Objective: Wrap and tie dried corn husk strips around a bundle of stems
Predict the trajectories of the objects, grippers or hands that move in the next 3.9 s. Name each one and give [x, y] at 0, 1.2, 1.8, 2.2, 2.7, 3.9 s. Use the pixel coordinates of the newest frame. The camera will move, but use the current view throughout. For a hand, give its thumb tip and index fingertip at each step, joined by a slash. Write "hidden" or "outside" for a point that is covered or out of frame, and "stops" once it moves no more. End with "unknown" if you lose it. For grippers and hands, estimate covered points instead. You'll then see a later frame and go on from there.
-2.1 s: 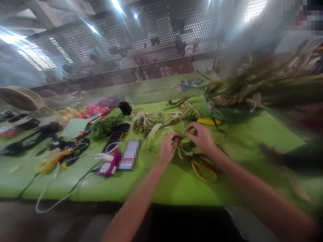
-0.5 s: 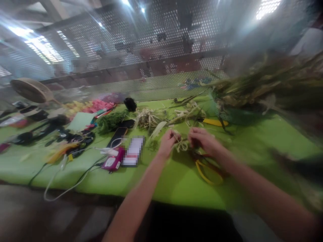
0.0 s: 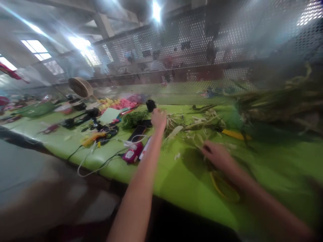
thin stem bundle tied with husk strips: [200, 143] [198, 139] [198, 140] [198, 139] [204, 133] [216, 147]
left hand: [152, 115]/[148, 112] [151, 121]/[148, 115] [149, 121]/[150, 117] [155, 124]/[148, 117] [184, 131]/[186, 127] [200, 147]/[197, 144]
right hand: [189, 150]/[193, 155] [193, 150]/[197, 155] [193, 150]/[198, 155] [193, 150]/[198, 155] [199, 141]/[204, 146] [202, 138]/[205, 141]

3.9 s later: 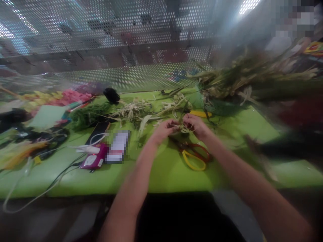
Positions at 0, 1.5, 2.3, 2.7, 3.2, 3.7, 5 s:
thin stem bundle tied with husk strips: [181, 126] [180, 128] [178, 125] [178, 119] [175, 124] [174, 128] [179, 133]
left hand: [167, 129]/[166, 126] [165, 123]/[163, 120] [166, 126]/[162, 125] [160, 122]/[156, 121] [158, 120]/[155, 120] [160, 123]/[156, 122] [165, 132]/[165, 129]
right hand: [169, 121]/[172, 123] [164, 125]/[165, 124] [166, 122]/[165, 122] [180, 112]/[179, 110] [164, 126]/[164, 124] [165, 127]/[165, 125] [163, 125]/[168, 123]

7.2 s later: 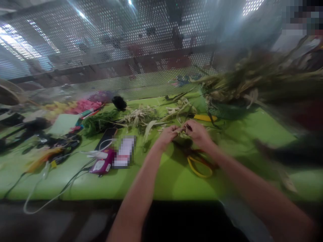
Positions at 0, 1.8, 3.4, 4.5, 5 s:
thin stem bundle tied with husk strips: [181, 130] [175, 133] [179, 120] [168, 124] hidden
left hand: [170, 130]/[167, 134] [157, 120]/[154, 127] [165, 123]/[165, 123] [151, 122]/[153, 126] unknown
right hand: [170, 129]/[170, 131] [167, 127]/[172, 132] [176, 124]/[177, 123] [183, 161]/[180, 157] unknown

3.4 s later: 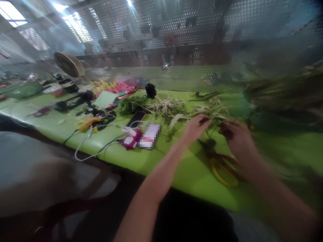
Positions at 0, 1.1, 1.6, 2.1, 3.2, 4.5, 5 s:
yellow and red handled scissors: [222, 166] [224, 168] [231, 174] [243, 182] [223, 164] [260, 167] [277, 174]
thin stem bundle tied with husk strips: [215, 122] [198, 123] hidden hidden [202, 125] [193, 121] [190, 117]
small dark green twine bundle: [209, 144] [209, 144] [209, 144] [209, 144] [209, 144] [209, 144] [214, 154]
left hand: [197, 122]/[196, 122] [181, 117]/[181, 122] unknown
right hand: [209, 125]/[211, 124] [208, 165]/[204, 160] unknown

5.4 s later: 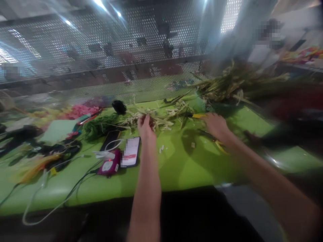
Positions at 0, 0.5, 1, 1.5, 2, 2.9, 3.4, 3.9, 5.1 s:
stem with broad pale husk leaves: [178, 114] [183, 109] [185, 112] [183, 113] [181, 117] [179, 123] [182, 120] [187, 120] [182, 120]
left hand: [134, 115]/[131, 118] [165, 120]/[159, 119] [167, 124]/[166, 122] [170, 123]/[172, 127] [166, 121]/[168, 125] [167, 121]/[166, 127] [167, 122]/[168, 125] [173, 125]/[173, 126] [167, 119]/[167, 124]

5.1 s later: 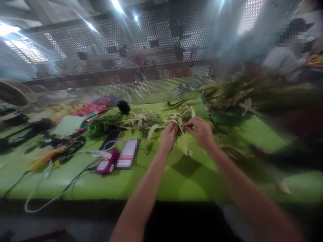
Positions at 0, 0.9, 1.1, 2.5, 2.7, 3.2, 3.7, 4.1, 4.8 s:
stem with broad pale husk leaves: [181, 128] [189, 134] [188, 133] [179, 129] [177, 126] [177, 129] [181, 127] [180, 132] [178, 129]
left hand: [165, 125]/[166, 131] [177, 135]/[176, 134] [174, 131]/[172, 132] [166, 126]/[165, 128] [163, 124]/[162, 126] [164, 126]/[162, 127] [166, 126]/[165, 127] [166, 128]/[165, 129] [167, 128]/[165, 130]
right hand: [174, 127]/[172, 128] [172, 125]/[176, 128] [174, 122]/[176, 126] [171, 135]/[168, 135] [168, 135]/[164, 133] [167, 134]/[164, 135] [170, 133]/[168, 131] [166, 135]/[162, 136] [169, 134]/[163, 132]

